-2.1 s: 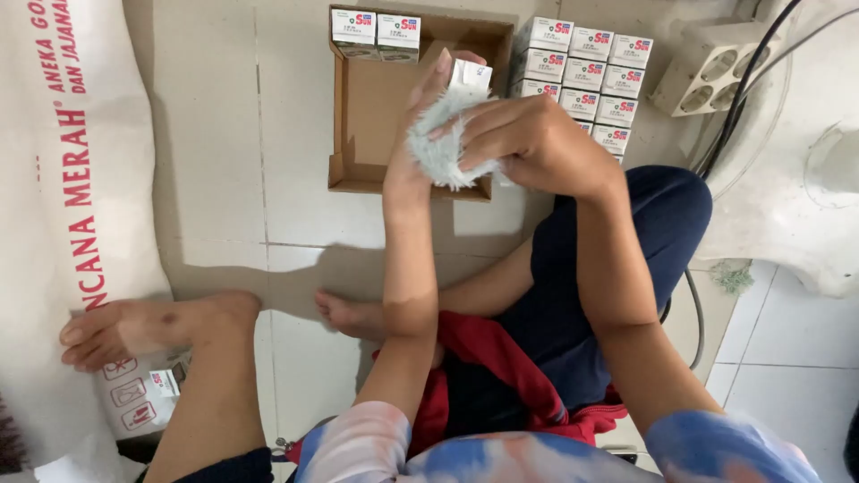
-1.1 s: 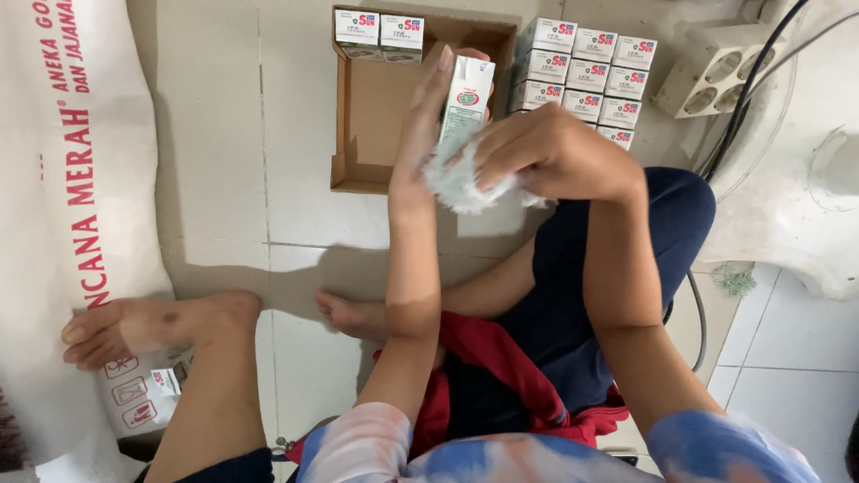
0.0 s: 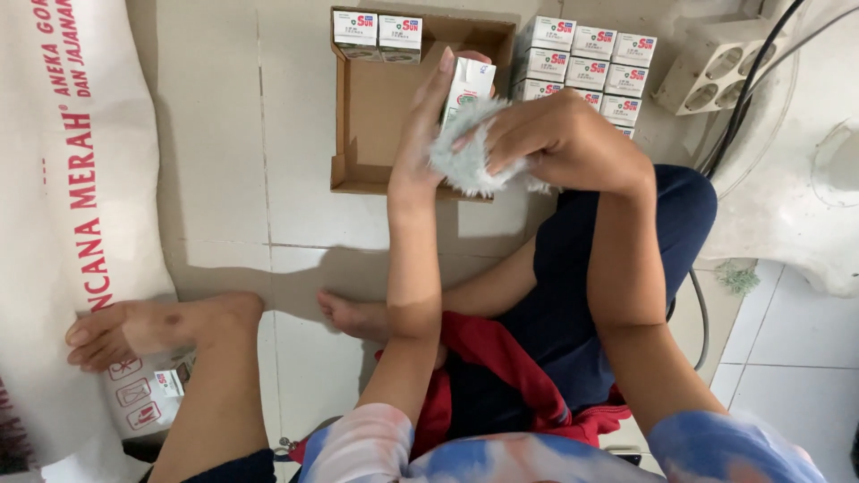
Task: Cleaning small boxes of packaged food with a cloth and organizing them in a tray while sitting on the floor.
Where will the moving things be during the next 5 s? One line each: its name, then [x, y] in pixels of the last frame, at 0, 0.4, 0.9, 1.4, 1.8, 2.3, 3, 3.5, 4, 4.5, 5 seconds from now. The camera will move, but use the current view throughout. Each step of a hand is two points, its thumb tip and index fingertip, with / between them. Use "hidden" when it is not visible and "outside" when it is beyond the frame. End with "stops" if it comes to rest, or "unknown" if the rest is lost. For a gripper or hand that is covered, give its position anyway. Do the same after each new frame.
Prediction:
small coconut cream carton: [466, 102] [461, 111] [476, 99] [457, 105] [443, 90] [443, 76] [467, 88] [474, 63] [455, 91] [452, 92] [450, 97]
fluffy pale blue cloth: [472, 150] [490, 118] [448, 151] [478, 105] [491, 169] [618, 42] [471, 50] [446, 81] [464, 59] [467, 55] [447, 73]
left hand: [448, 57]/[487, 66] [442, 60]/[481, 65] [459, 60]/[491, 72] [439, 64]/[468, 56] [417, 53]/[456, 52] [411, 49]/[463, 25] [435, 59]/[449, 23] [430, 68]/[440, 34] [422, 68]/[439, 34] [427, 61]/[448, 23] [432, 63]/[451, 26]
right hand: [517, 146]/[491, 170] [536, 133]/[502, 151] [511, 148]/[469, 175] [525, 113]/[490, 135] [515, 155]/[505, 168] [639, 30]/[637, 1] [510, 72]/[473, 83] [458, 114]/[451, 120] [477, 83]/[464, 107] [486, 85]/[457, 103] [464, 93]/[453, 109]

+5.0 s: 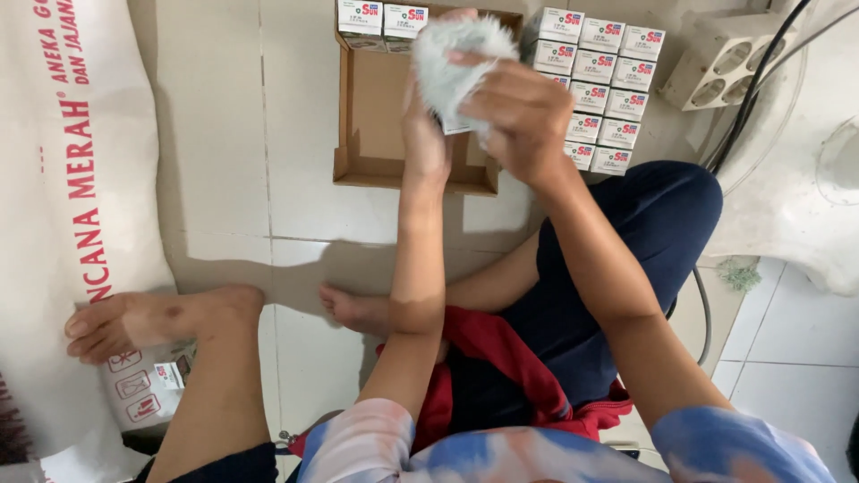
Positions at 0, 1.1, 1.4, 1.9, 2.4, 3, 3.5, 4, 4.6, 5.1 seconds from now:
small coconut cream carton: [458, 94] [448, 73] [444, 63] [437, 59] [438, 55] [432, 55] [450, 74] [477, 55] [491, 86] [498, 72]
fluffy pale blue cloth: [456, 70] [475, 63] [456, 82] [449, 107] [454, 85] [429, 114] [462, 54] [454, 67] [484, 34] [461, 69]
left hand: [441, 59]/[460, 21] [413, 48]/[451, 14] [407, 50]/[443, 14] [394, 51]/[442, 23] [394, 47]/[442, 12] [394, 45]/[440, 18] [424, 57]/[434, 20] [453, 61]/[465, 44] [467, 58]/[479, 32] [477, 70]/[491, 48]
right hand: [473, 91]/[462, 107] [476, 91]/[468, 114] [471, 107]/[465, 130] [454, 129]/[451, 142] [465, 106]/[459, 129] [446, 126]/[442, 148] [474, 104]/[461, 104] [461, 93]/[450, 110] [483, 68]/[476, 79] [473, 80]/[471, 102]

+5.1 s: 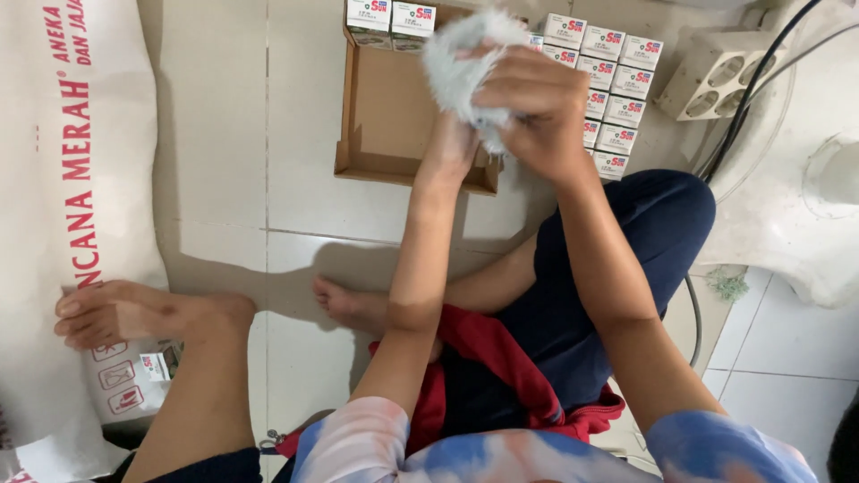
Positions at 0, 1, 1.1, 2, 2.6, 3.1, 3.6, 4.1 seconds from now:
small coconut cream carton: [502, 78] [489, 92] [486, 64] [483, 82] [475, 85] [476, 86] [467, 65] [475, 80]
fluffy pale blue cloth: [470, 70] [494, 50] [455, 87] [506, 38] [466, 75] [493, 35] [450, 95] [499, 40]
left hand: [482, 75]/[497, 54] [475, 64]/[484, 32] [462, 69]/[472, 44] [456, 53]/[470, 23] [455, 63]/[465, 33] [453, 59]/[458, 28] [459, 53]/[476, 24] [451, 46]/[463, 18]
right hand: [481, 81]/[478, 104] [514, 84]/[490, 90] [465, 103]/[460, 116] [518, 71]/[494, 73] [467, 101]/[464, 110] [504, 75]/[484, 71] [461, 120]/[454, 120] [501, 76]/[491, 75]

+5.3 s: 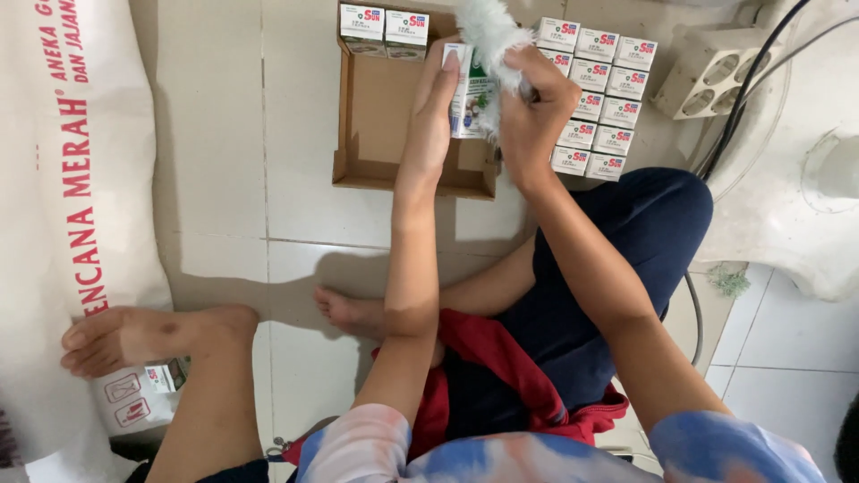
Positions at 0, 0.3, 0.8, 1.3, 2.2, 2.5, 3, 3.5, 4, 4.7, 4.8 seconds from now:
small coconut cream carton: [470, 91] [466, 90] [463, 88] [447, 64] [454, 85] [443, 68] [462, 92] [467, 86] [453, 76] [455, 85] [464, 113]
fluffy pale blue cloth: [493, 47] [489, 48] [487, 64] [456, 108] [474, 56] [451, 94] [482, 52] [494, 50] [518, 70] [457, 114] [482, 72]
left hand: [450, 61]/[438, 40] [445, 54]/[464, 34] [443, 54]/[453, 33] [423, 56]/[443, 34] [427, 52]/[447, 31] [419, 53]/[433, 34] [443, 56]/[457, 31] [451, 59]/[468, 40] [414, 50]/[461, 30] [385, 65]/[438, 49] [402, 72]/[389, 50]
right hand: [501, 68]/[504, 53] [499, 85]/[487, 81] [491, 101]/[478, 103] [467, 136]/[452, 136] [477, 94]/[459, 90] [465, 131]/[455, 128] [486, 84]/[475, 86] [498, 83]/[483, 76] [536, 100]/[528, 116] [466, 140]/[461, 150] [489, 96]/[479, 114]

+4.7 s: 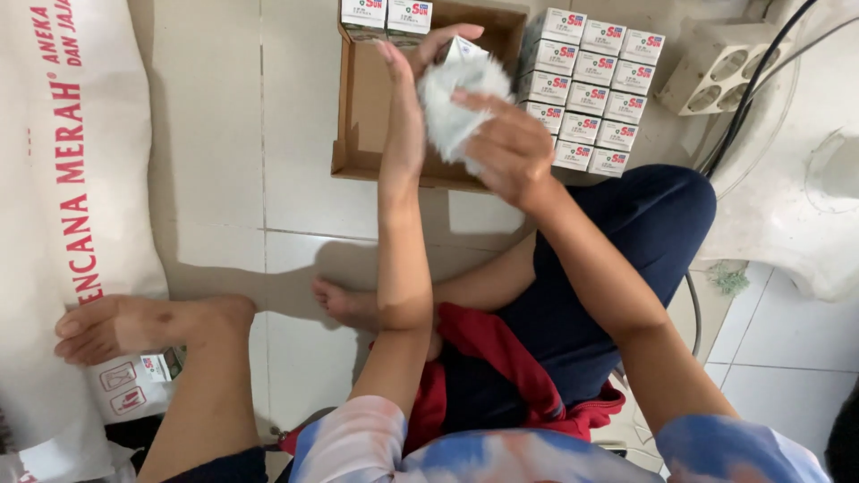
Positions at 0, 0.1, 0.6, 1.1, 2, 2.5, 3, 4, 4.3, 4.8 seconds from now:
small coconut cream carton: [458, 74] [466, 103] [456, 75] [450, 72] [448, 86] [457, 95] [470, 89] [499, 76] [478, 76] [476, 78]
fluffy pale blue cloth: [459, 105] [486, 62] [452, 107] [447, 104] [528, 59] [477, 79] [467, 98] [524, 112] [518, 59] [466, 83]
left hand: [386, 52]/[440, 37] [403, 60]/[390, 38] [374, 57]/[399, 38] [377, 47]/[435, 36] [480, 94]/[455, 15] [494, 106]/outside [502, 101]/outside [522, 85]/[518, 44] [483, 79]/[488, 38] [473, 76]/[473, 45]
right hand: [468, 131]/[462, 142] [492, 86]/[481, 105] [448, 134]/[448, 147] [445, 130]/[452, 146] [548, 70]/[553, 57] [491, 110]/[478, 115] [469, 125]/[465, 123] [524, 72]/[526, 78] [536, 95]/[531, 99] [465, 111]/[464, 122]

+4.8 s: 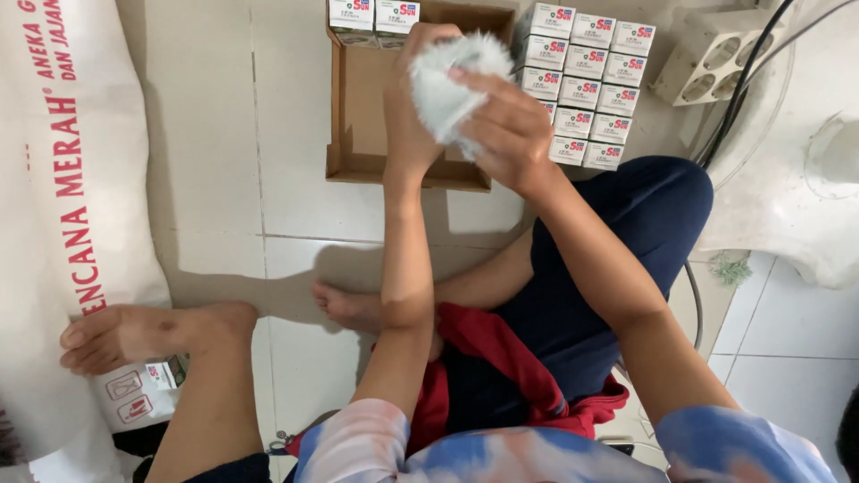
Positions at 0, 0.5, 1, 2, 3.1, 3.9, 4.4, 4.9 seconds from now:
small coconut cream carton: [466, 78] [465, 80] [463, 82] [462, 79] hidden hidden [458, 68] [442, 53]
fluffy pale blue cloth: [456, 83] [470, 79] [483, 52] [486, 52] [477, 72] [471, 70] [484, 48] [464, 72]
left hand: [463, 76]/[462, 45] [475, 77]/[467, 41] [482, 77]/[468, 48] [469, 83]/[469, 54] [474, 81]/[470, 52] [471, 66]/[463, 33] [470, 63]/[457, 35] [457, 52]/[444, 28]
right hand: [457, 111]/[455, 122] [471, 111]/[468, 118] [473, 106]/[477, 103] [494, 95]/[480, 99] [483, 109]/[469, 112] [484, 105]/[469, 111] [481, 87]/[478, 82] [473, 105]/[460, 99]

